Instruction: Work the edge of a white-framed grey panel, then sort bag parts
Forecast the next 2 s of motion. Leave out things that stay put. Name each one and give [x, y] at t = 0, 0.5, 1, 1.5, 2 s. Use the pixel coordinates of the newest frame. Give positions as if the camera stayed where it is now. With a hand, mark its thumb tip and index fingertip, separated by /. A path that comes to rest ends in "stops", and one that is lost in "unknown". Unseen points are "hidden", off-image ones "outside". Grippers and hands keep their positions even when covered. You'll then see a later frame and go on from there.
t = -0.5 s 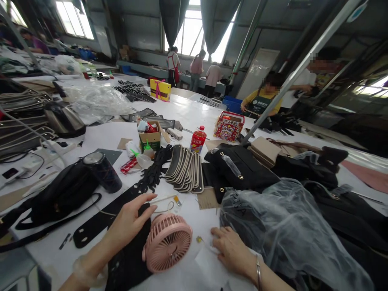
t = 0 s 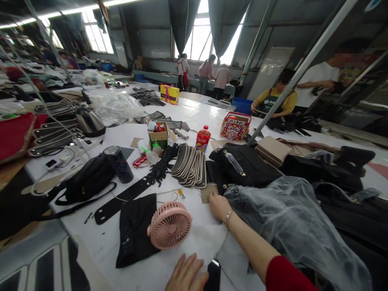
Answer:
tan cardboard piece with white sheet: [209, 193] [211, 191] [205, 217] [223, 235] [227, 259]
right hand: [208, 204]/[210, 199] [216, 201]/[218, 201] [223, 221]/[215, 217] [242, 247]/[234, 245] [251, 274]/[241, 263]

